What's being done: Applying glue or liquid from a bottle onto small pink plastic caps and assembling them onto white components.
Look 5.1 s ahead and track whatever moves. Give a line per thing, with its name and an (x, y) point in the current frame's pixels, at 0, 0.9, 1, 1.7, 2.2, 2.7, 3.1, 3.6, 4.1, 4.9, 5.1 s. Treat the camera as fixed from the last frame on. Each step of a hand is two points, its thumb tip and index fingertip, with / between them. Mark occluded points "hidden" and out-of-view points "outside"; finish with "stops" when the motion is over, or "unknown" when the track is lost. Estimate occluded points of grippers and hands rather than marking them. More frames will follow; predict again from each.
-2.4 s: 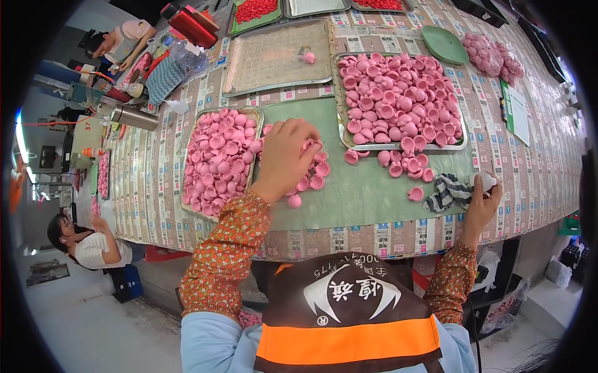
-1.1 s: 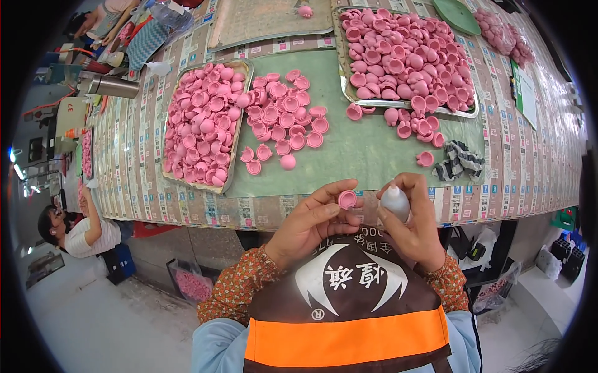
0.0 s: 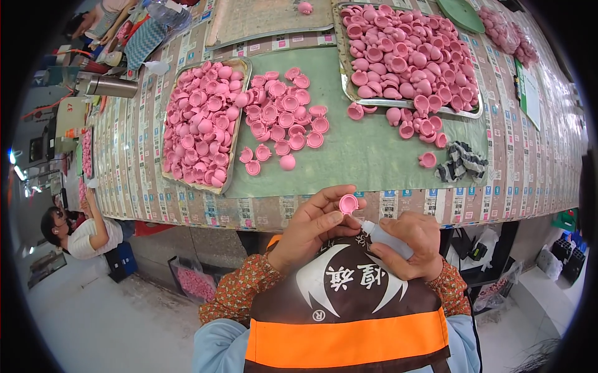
small translucent glue bottle: (388, 240) (403, 224) (405, 223) (394, 228) (380, 235) (379, 234) (391, 227) (401, 225) (395, 230) (384, 235) (382, 235)
pink plastic half-shell cap: (349, 204) (339, 206) (335, 204) (327, 196) (334, 200) (337, 203) (335, 206) (326, 198) (331, 192) (340, 198) (339, 199)
left hand: (341, 212)/(351, 188) (332, 212)/(341, 194) (330, 213)/(337, 191) (317, 202)/(328, 181) (327, 210)/(333, 183) (331, 214)/(336, 187) (324, 209)/(339, 194) (317, 205)/(327, 179) (318, 198)/(334, 174) (328, 204)/(341, 182) unknown
right hand: (375, 248)/(384, 227) (386, 243)/(404, 207) (387, 243)/(405, 206) (379, 244)/(393, 212) (365, 246)/(376, 222) (365, 243)/(376, 223) (374, 240)/(389, 211) (384, 240)/(401, 208) (379, 247)/(395, 212) (368, 246)/(381, 223) (366, 245)/(379, 223)

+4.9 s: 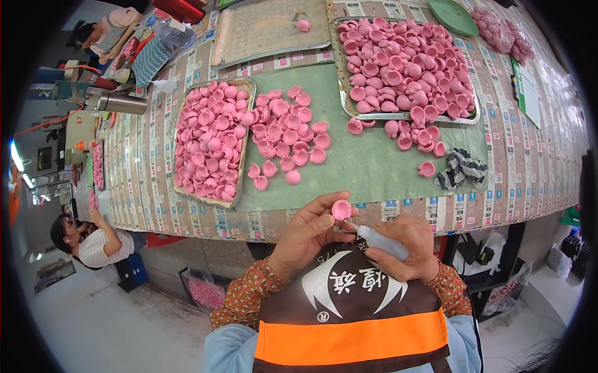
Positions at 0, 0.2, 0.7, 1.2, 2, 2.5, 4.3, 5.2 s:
small translucent glue bottle: (384, 243) (382, 243) (382, 243) (390, 242) (403, 228) (469, 169) (494, 145) (494, 145)
pink plastic domed cap: (426, 170) (426, 170) (426, 170) (426, 170) (426, 170) (426, 170) (426, 170) (400, 184)
right hand: (370, 254)/(381, 232) (367, 253)/(379, 232) (368, 253)/(378, 231) (376, 250)/(385, 230) (387, 246)/(401, 212) (465, 169)/(477, 156) (442, 173)/(450, 162) (411, 189)/(411, 172)

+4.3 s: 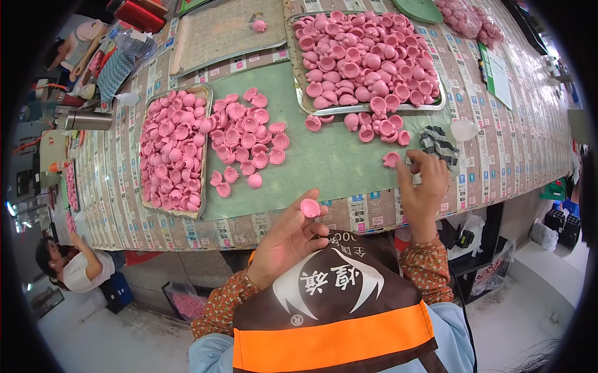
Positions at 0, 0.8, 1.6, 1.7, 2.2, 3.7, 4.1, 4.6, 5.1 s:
pink plastic half-shell cap: (310, 208) (318, 211) (318, 209) (319, 210) (321, 212) (335, 218) stops
pink plastic domed cap: (391, 160) (364, 178) (364, 175) (364, 175) (361, 180) (329, 219) stops
left hand: (295, 213)/(313, 193) (308, 218)/(320, 195) (302, 214)/(322, 196) (303, 214)/(323, 196) (306, 215)/(325, 199) (330, 228)/(333, 209) (330, 228)/(333, 209) (330, 227)/(332, 209) (329, 232)/(329, 212)
right hand: (410, 163)/(418, 151) (378, 182)/(377, 165) (373, 185)/(372, 167) (373, 184)/(373, 168) (367, 190)/(372, 175) (341, 230)/(346, 209) stops

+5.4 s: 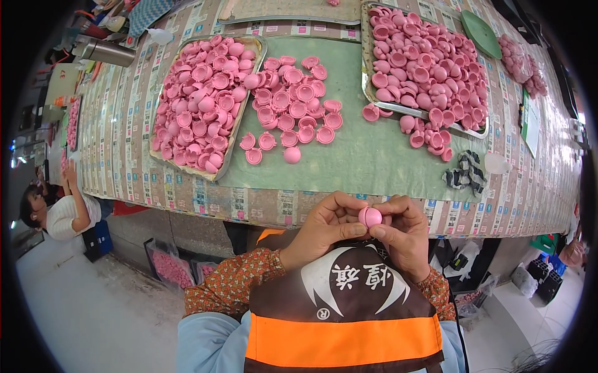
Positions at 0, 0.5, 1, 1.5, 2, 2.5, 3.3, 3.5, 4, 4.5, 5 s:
pink plastic domed cap: (373, 217) (375, 218) (371, 217) (370, 214) (365, 215) (362, 222) stops
left hand: (359, 227)/(362, 206) (360, 225)/(364, 206) (361, 227)/(364, 208) (363, 219)/(367, 201) (359, 225)/(361, 199) (357, 234)/(354, 210) (356, 232)/(351, 208) (356, 231)/(347, 208) stops
right hand: (373, 230)/(381, 212) (374, 231)/(381, 210) (372, 231)/(379, 210) (371, 226)/(376, 206) (363, 226)/(372, 202) (366, 230)/(368, 211) stops

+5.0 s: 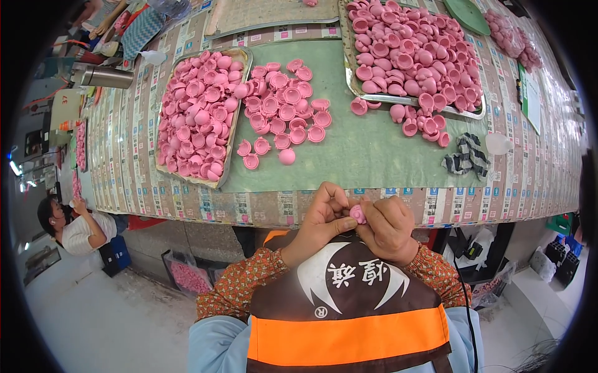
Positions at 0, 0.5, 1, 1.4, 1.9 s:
pink plastic half-shell cap: (356, 214) (357, 213) (357, 213) (357, 213) (352, 202)
pink plastic domed cap: (360, 214) (360, 214) (361, 214) (360, 213) (354, 203)
right hand: (363, 220)/(364, 205) (363, 219)/(364, 205) (363, 219)/(364, 206) (362, 218)/(364, 206) (356, 213)/(362, 192)

